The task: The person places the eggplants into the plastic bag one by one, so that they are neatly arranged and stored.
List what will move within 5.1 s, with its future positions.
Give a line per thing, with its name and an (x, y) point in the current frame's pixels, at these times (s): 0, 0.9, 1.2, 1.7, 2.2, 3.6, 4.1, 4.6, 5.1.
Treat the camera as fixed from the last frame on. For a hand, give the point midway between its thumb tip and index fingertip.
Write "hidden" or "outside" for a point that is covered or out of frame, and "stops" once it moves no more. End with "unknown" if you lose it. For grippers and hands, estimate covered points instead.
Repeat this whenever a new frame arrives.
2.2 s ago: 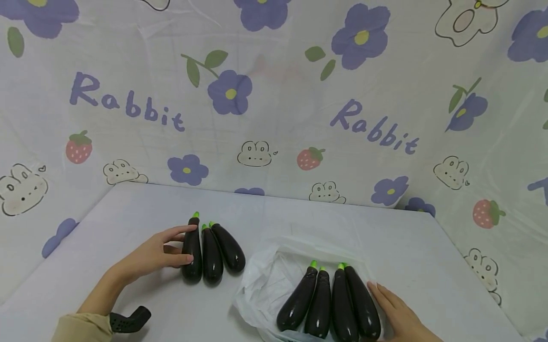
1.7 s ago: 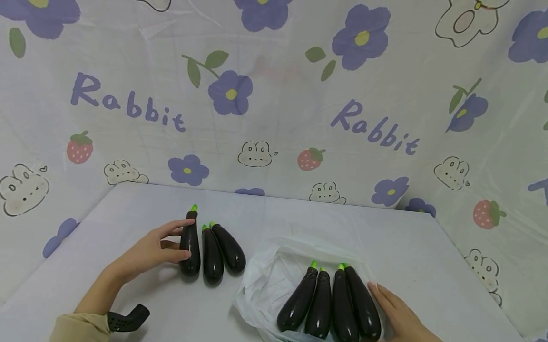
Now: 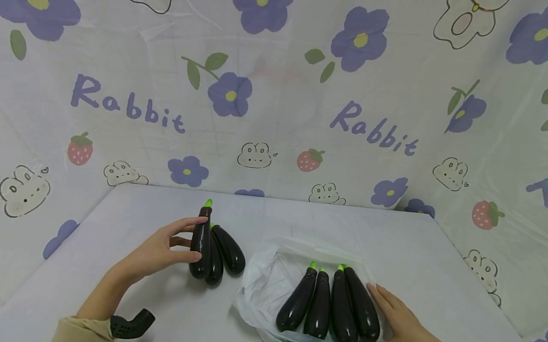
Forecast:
dark purple eggplant with green stem: (201, 241) (208, 244) (210, 246) (213, 248) (216, 250) (221, 252) (229, 252) (255, 250) (277, 261)
left hand: (216, 230) (221, 233) (222, 234) (226, 236) (229, 238) (233, 240) (240, 241) (265, 240) (287, 251)

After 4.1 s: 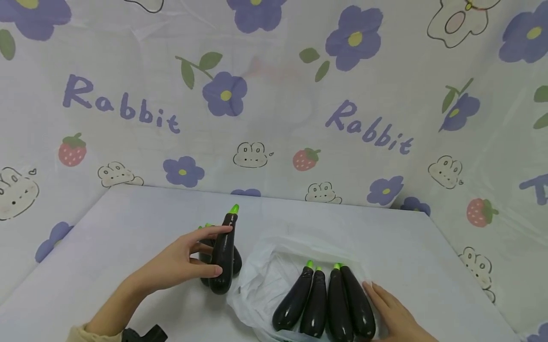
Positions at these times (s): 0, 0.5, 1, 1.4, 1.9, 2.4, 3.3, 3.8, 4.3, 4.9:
dark purple eggplant with green stem: (224, 253) (251, 251) (273, 261) (271, 273) (274, 289) (273, 293) stops
left hand: (236, 241) (261, 240) (283, 251) (284, 263) (285, 280) (285, 285) (285, 285) (286, 286) (286, 281) (280, 261)

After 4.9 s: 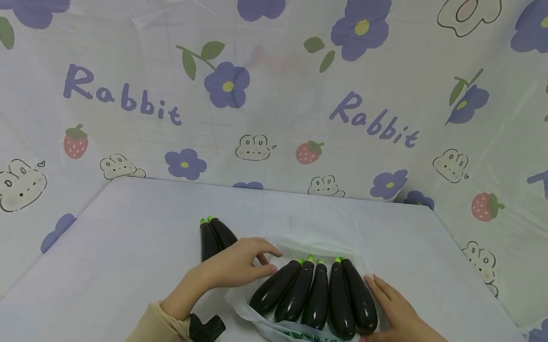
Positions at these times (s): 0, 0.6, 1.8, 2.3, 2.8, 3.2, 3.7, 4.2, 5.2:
left hand: (283, 254) (264, 233) (222, 231) (226, 232) (227, 232) (227, 234) stops

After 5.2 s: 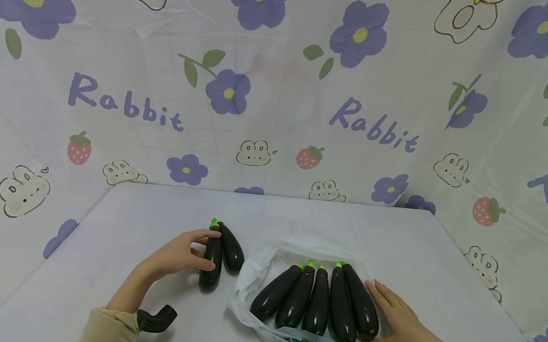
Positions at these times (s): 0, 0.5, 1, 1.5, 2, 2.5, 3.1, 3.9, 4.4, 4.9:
dark purple eggplant with green stem: (211, 257) (212, 258) (213, 255) (215, 254) (217, 255) (219, 254) (220, 251) (230, 247) (235, 251) (237, 254)
left hand: (228, 242) (229, 245) (229, 243) (231, 241) (233, 242) (234, 242) (235, 239) (241, 236) (246, 239) (248, 242)

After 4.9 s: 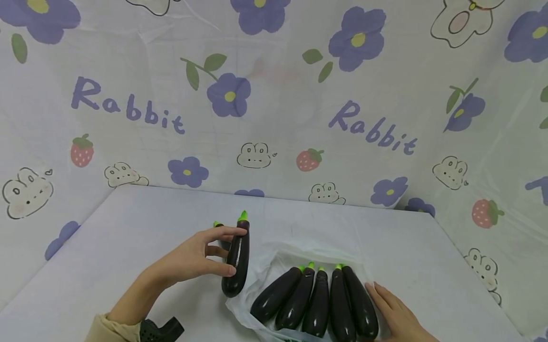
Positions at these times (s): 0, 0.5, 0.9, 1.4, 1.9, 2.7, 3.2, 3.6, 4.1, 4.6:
dark purple eggplant with green stem: (238, 256) (245, 263) (255, 275) (279, 292) (315, 295) (322, 296) (327, 297) stops
left hand: (248, 244) (256, 250) (266, 259) (291, 274) (321, 279) (331, 279) (334, 277) (335, 276) (329, 275) (278, 235)

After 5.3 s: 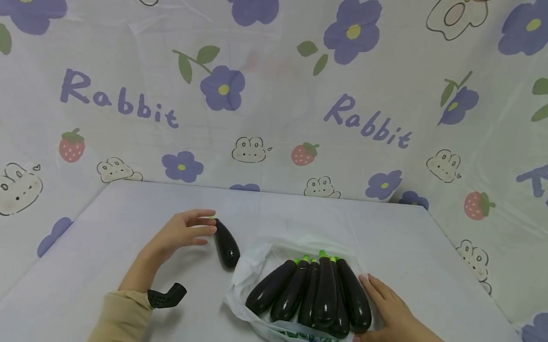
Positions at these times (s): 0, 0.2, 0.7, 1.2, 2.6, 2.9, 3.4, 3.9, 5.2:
left hand: (226, 218) (228, 220) (235, 224) (236, 225) (238, 226) stops

